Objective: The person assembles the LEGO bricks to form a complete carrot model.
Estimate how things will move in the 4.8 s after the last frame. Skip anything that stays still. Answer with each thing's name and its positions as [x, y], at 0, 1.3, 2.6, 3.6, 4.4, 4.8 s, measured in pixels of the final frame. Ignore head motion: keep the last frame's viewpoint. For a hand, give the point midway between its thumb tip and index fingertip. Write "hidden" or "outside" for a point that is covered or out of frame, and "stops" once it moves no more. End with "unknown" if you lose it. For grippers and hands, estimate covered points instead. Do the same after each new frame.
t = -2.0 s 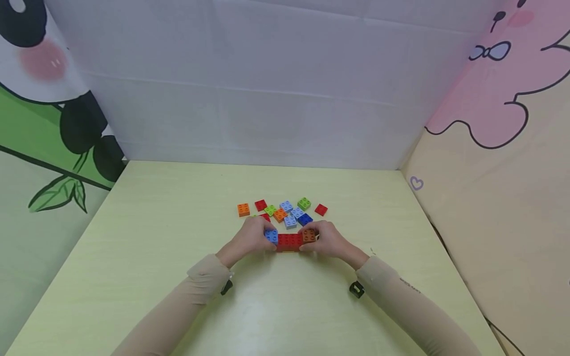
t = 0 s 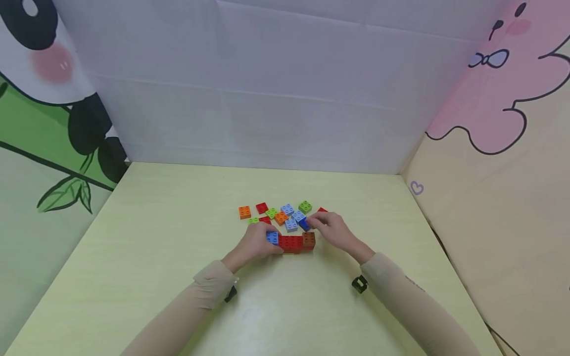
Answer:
dark blue square brick: [305, 224] [306, 223] [306, 217] [294, 227] [296, 236] [296, 237]
right hand: [299, 220] [295, 222] [294, 217] [283, 227] [284, 237] [284, 238]

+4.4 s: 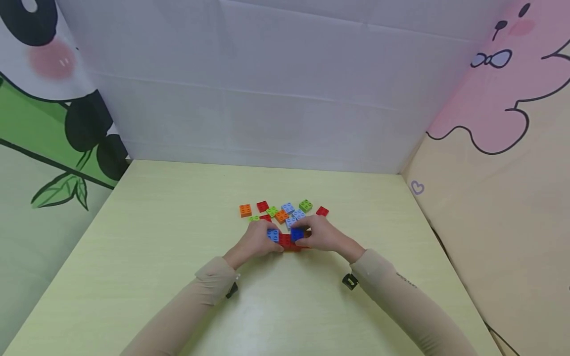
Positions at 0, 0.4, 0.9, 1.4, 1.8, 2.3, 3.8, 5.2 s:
left hand: [275, 240] [274, 241] [275, 241] [275, 241] [275, 241] [276, 240] [275, 243] [264, 231]

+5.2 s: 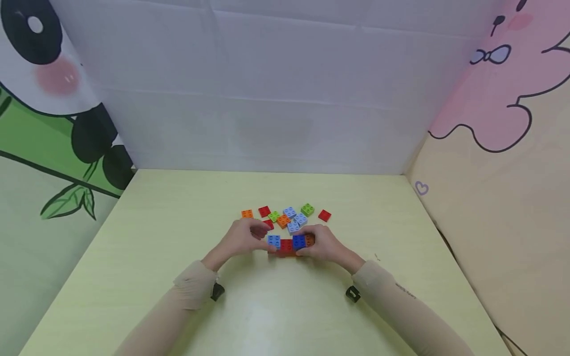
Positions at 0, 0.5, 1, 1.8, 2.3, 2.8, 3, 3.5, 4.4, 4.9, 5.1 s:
orange square brick: [247, 214] [247, 214] [247, 215] [246, 212] [266, 218] [279, 225] [282, 230] [286, 234] [286, 239] stops
left hand: [265, 236] [243, 209] [245, 213] [244, 213] [264, 218] [277, 226] [280, 230] [283, 233] [283, 239] [284, 242] [284, 243]

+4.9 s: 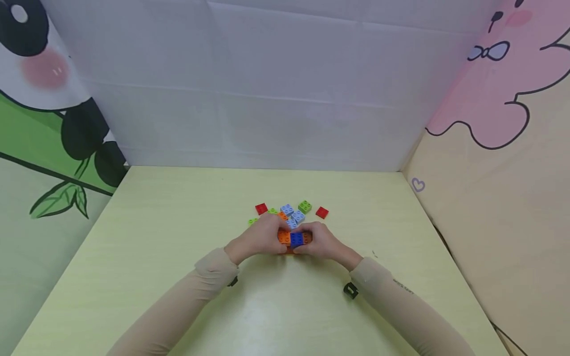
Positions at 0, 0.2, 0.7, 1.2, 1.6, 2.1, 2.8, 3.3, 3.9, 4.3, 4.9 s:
right hand: [284, 241] [284, 241] [283, 241] [284, 241] [284, 240] [284, 241] [287, 242] [300, 211] [296, 205] [297, 208] [301, 207]

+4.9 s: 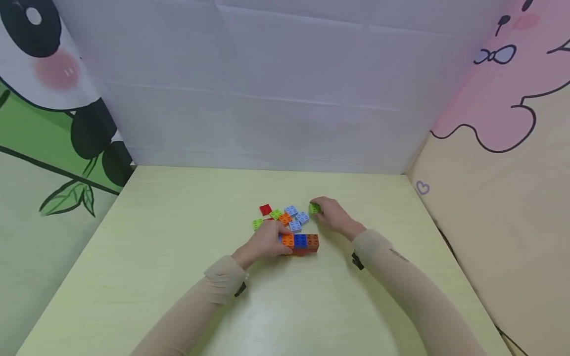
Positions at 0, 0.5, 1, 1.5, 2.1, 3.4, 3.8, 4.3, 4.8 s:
lime green square brick: [314, 209] [311, 212] [310, 223] [308, 226] [308, 230] [308, 235] stops
right hand: [305, 208] [299, 212] [297, 223] [296, 228] [295, 233] [296, 238] stops

